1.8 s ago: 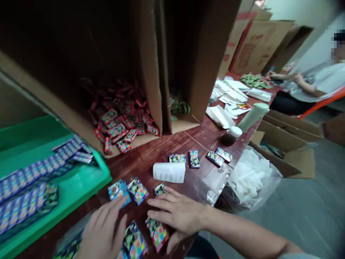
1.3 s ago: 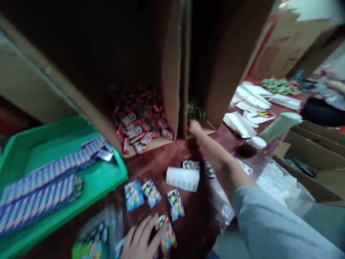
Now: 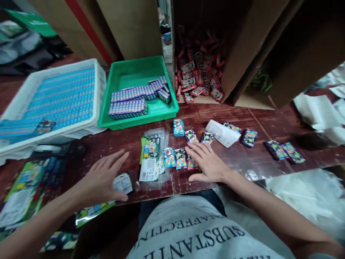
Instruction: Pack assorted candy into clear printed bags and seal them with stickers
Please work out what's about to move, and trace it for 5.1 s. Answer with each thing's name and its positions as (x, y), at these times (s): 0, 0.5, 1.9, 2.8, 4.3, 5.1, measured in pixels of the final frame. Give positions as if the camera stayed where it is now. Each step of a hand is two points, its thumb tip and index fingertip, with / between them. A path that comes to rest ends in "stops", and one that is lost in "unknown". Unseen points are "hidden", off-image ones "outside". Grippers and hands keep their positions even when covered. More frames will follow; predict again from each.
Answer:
clear printed candy bag: (105, 201) (98, 200) (136, 182) (142, 180) (157, 173) (157, 169)
blue candy box: (169, 157) (158, 159) hidden hidden hidden hidden
purple candy box: (181, 158) hidden (166, 172) (173, 171) hidden hidden
red candy box: (192, 161) hidden hidden (183, 163) (180, 160) (181, 157)
green candy box: (202, 162) (191, 156) stops
left hand: (130, 192)/(132, 155) (122, 205)/(118, 175) (151, 190)/(147, 163) (154, 191)/(152, 163) (165, 185)/(164, 159) (165, 182)/(163, 156)
right hand: (189, 182)/(185, 149) (163, 172)/(159, 150) (169, 183)/(158, 166) (182, 184)/(167, 160) (187, 173)/(176, 156) (189, 169)/(177, 152)

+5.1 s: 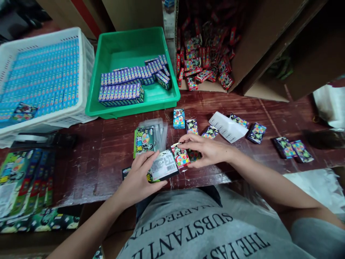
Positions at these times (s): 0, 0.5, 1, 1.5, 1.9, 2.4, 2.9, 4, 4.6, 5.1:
clear printed candy bag: (153, 168) (152, 170) (157, 173) (171, 168) (186, 158) (189, 169) (195, 167) (201, 167) (198, 144) (198, 144)
white sticker sheet: (228, 127) (228, 127) (228, 127) (228, 127) (228, 127) (228, 127) (228, 127) (228, 127) (228, 120) (207, 109)
red candy box: (181, 155) (175, 161) (182, 167) hidden hidden hidden hidden hidden hidden hidden
green candy box: (195, 154) (195, 154) (193, 168) (202, 157) (194, 129) hidden hidden hidden hidden hidden
left hand: (162, 178)/(161, 152) (165, 179)/(163, 153) (167, 183)/(167, 156) (182, 176)/(178, 147) (185, 150)/(176, 131) (187, 157)/(180, 146) (187, 145)/(188, 145) (199, 148)/(198, 148) (231, 118)/(236, 105) (212, 90)/(205, 95)
right hand: (189, 168)/(176, 149) (195, 175)/(186, 145) (200, 179)/(189, 161) (207, 171)/(192, 152) (204, 149)/(198, 127) (200, 151)/(200, 143) (205, 149)/(206, 144) (212, 148)/(209, 148) (241, 123)/(241, 119) (232, 93)/(227, 97)

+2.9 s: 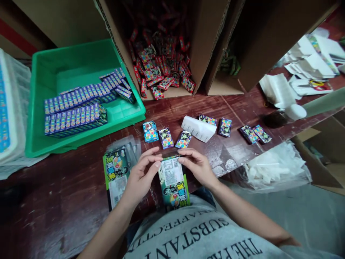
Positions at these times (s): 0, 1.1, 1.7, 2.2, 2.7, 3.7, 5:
clear printed candy bag: (174, 183) (179, 183) (173, 157) (173, 157) (173, 157) (173, 177) (112, 215)
white sticker sheet: (199, 129) (199, 129) (199, 124) (177, 118) (173, 120) (174, 105) (174, 105)
left hand: (160, 163)/(163, 162) (173, 163)/(173, 162) (198, 124)/(199, 112) (174, 102)/(170, 107) (167, 102)/(165, 107) (164, 156)/(168, 155) (70, 258)/(56, 247)
right hand: (180, 162)/(181, 155) (185, 160)/(184, 160) (207, 127)/(208, 123) (192, 102)/(190, 105) (189, 97)/(187, 101) (171, 153)/(165, 128) (135, 184)/(139, 174)

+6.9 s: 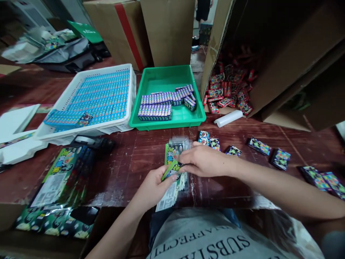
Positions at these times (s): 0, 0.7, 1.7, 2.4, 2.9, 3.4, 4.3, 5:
clear printed candy bag: (170, 183) (185, 176) (189, 189) (190, 192) (175, 199) (175, 189) (177, 175) (184, 173)
purple candy box: (215, 145) (215, 145) (215, 145) (215, 145) (215, 145) (208, 165) (210, 170) (211, 175)
blue candy box: (201, 147) (201, 147) (201, 147) (201, 146) (199, 163) (199, 163) (201, 170) hidden
left hand: (179, 180)/(182, 170) (182, 167)/(178, 160) (180, 162)/(179, 162) (191, 169)/(191, 170) (166, 173)/(169, 174) unknown
right hand: (182, 172)/(187, 172) (193, 169)/(192, 159) (189, 160)/(190, 160) (202, 154)/(208, 128) (212, 165)/(210, 134) (206, 180)/(201, 150) (210, 181)/(198, 163) (213, 185)/(205, 162)

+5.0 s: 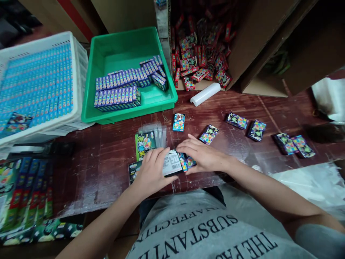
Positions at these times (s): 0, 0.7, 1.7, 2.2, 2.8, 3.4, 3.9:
clear printed candy bag: (156, 167) (166, 162) (168, 153) (169, 148) stops
red candy box: hidden hidden hidden (211, 108) (224, 138) (225, 154) (229, 164)
green candy box: hidden hidden hidden hidden (264, 62) (247, 157) (255, 159)
green candy box: hidden hidden hidden (255, 86) (253, 95) stops
left hand: (173, 175)/(169, 149) (178, 170)/(178, 145) (197, 66)/(203, 64) (200, 111)/(213, 106) (211, 148)/(237, 140) (223, 160)/(235, 141) (222, 158)/(226, 149)
right hand: (187, 174)/(176, 151) (195, 169)/(187, 147) (264, 42)/(271, 36) (257, 80)/(264, 72) (253, 67)/(260, 54) (241, 180)/(255, 147) (249, 172)/(253, 147)

